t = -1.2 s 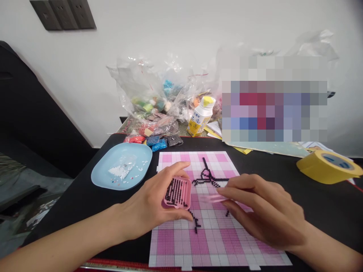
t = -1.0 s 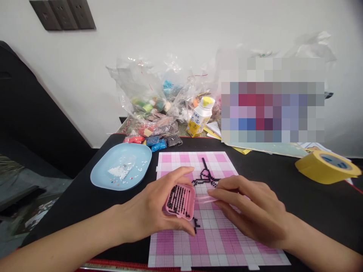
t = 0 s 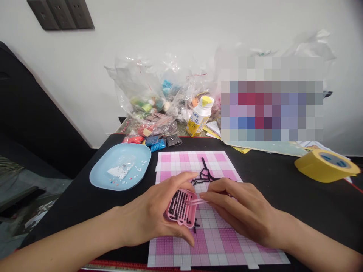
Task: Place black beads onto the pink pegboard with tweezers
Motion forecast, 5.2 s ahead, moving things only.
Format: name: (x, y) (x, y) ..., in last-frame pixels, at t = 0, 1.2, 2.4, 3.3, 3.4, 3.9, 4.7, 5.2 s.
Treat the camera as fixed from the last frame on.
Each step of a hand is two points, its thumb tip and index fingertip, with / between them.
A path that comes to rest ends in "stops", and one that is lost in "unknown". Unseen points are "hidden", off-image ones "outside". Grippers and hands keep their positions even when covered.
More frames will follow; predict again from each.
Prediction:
pink bead tray: (181, 208) (174, 191) (175, 193) (180, 203) (180, 204) (178, 198) (174, 190) (174, 190)
pink tweezers: (198, 200) (208, 228) (209, 214) (197, 198) (197, 199) (200, 200) (207, 219) (208, 232)
left hand: (197, 245)/(199, 174) (189, 208)/(187, 161) (192, 219)/(188, 163) (198, 245)/(197, 171) (197, 245)/(197, 171) (196, 231)/(194, 167) (181, 199)/(189, 162) (181, 200)/(189, 163)
right hand: (218, 202)/(203, 198) (214, 230)/(214, 225) (220, 213)/(212, 207) (217, 199)/(200, 194) (217, 201)/(201, 196) (222, 198)/(205, 195) (218, 217)/(214, 213) (213, 234)/(214, 228)

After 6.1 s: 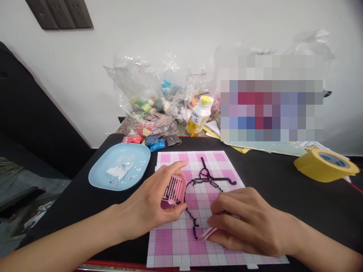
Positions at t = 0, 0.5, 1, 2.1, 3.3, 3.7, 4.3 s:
pink bead tray: (174, 190) (174, 192) (178, 202) (179, 202) (174, 189) stops
pink tweezers: (208, 233) (208, 226) (198, 200) (199, 201) (204, 203) (203, 205) (202, 210)
black bead: hidden hidden hidden hidden (191, 205) (190, 207) (189, 213)
left hand: (180, 202)/(188, 163) (187, 210)/(188, 163) (196, 240)/(195, 171) (196, 240)/(194, 171) (186, 204)/(187, 163) stops
right hand: (212, 236)/(214, 228) (215, 230)/(211, 220) (217, 199)/(201, 195) (218, 201)/(204, 197) (224, 199)/(210, 197) (222, 201)/(209, 199) (221, 206)/(208, 204)

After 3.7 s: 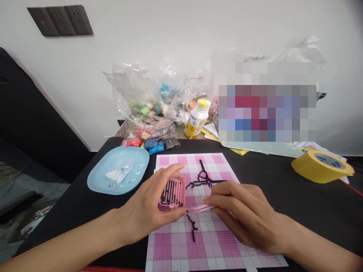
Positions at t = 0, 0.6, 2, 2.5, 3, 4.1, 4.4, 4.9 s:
pink tweezers: (201, 209) (200, 213) (202, 226) (205, 227) (205, 228) (206, 232) stops
black bead: (188, 211) (187, 216) (191, 232) hidden hidden hidden hidden (196, 244)
right hand: (220, 204)/(207, 203) (218, 209)/(206, 207) (215, 221)/(207, 220) (212, 227)/(210, 223) (213, 228)/(210, 224) (214, 235)/(211, 230) (213, 233)/(210, 228) (215, 236)/(210, 229)

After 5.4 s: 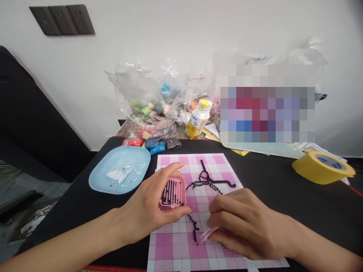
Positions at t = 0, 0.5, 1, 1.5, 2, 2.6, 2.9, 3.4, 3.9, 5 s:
pink tweezers: (208, 233) (208, 233) (208, 226) (206, 224) (207, 226) (207, 229) (206, 229) (206, 226) (207, 226) (208, 228)
right hand: (215, 234)/(212, 229) (216, 234)/(213, 229) (214, 225)/(213, 222) (213, 223)/(211, 221) (213, 226)/(210, 222) (214, 229)/(211, 225) (215, 230)/(211, 225) (212, 226)/(210, 223) (213, 227)/(210, 223) (215, 231)/(211, 226)

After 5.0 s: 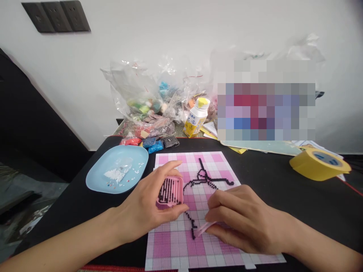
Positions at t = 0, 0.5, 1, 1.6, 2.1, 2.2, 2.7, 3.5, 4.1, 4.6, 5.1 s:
black bead: hidden hidden (196, 243) (198, 235) (196, 237) (195, 237) (196, 238) (195, 239) hidden hidden hidden
left hand: (185, 205)/(182, 163) (185, 205)/(182, 162) (186, 209)/(183, 163) (186, 211)/(184, 164) (186, 211)/(184, 164) (186, 212)/(184, 164) (185, 211)/(183, 164) (186, 211)/(184, 164) (189, 217)/(184, 164) (190, 219)/(185, 166) (191, 220)/(185, 166)

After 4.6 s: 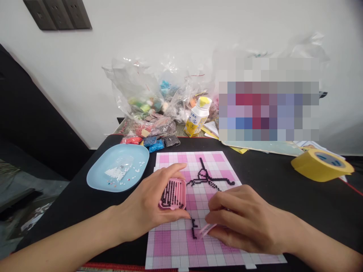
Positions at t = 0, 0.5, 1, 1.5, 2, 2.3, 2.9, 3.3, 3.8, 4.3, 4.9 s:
pink bead tray: (172, 194) (173, 194) (175, 203) (176, 204) (174, 196) (173, 194) (173, 194) (173, 194) (173, 195) (176, 200) (178, 204)
pink tweezers: (207, 229) (207, 228) (199, 209) (196, 207) (205, 213) (210, 220) (208, 227) (208, 227) (209, 227) (202, 203) (196, 203)
left hand: (191, 218)/(187, 165) (192, 219)/(186, 165) (195, 238)/(193, 172) (197, 242)/(194, 174) (190, 221)/(187, 166) (189, 214)/(186, 164) (190, 213)/(187, 165) (190, 215)/(187, 165) (191, 217)/(187, 165) (194, 226)/(191, 170) (196, 238)/(194, 173)
right hand: (214, 230)/(209, 223) (213, 229)/(209, 223) (217, 206)/(202, 202) (211, 207)/(197, 201) (221, 211)/(211, 208) (218, 220)/(215, 216) (215, 228)/(212, 222) (214, 231)/(211, 224) (215, 230)/(211, 221) (217, 204)/(207, 200) (213, 204)/(198, 198)

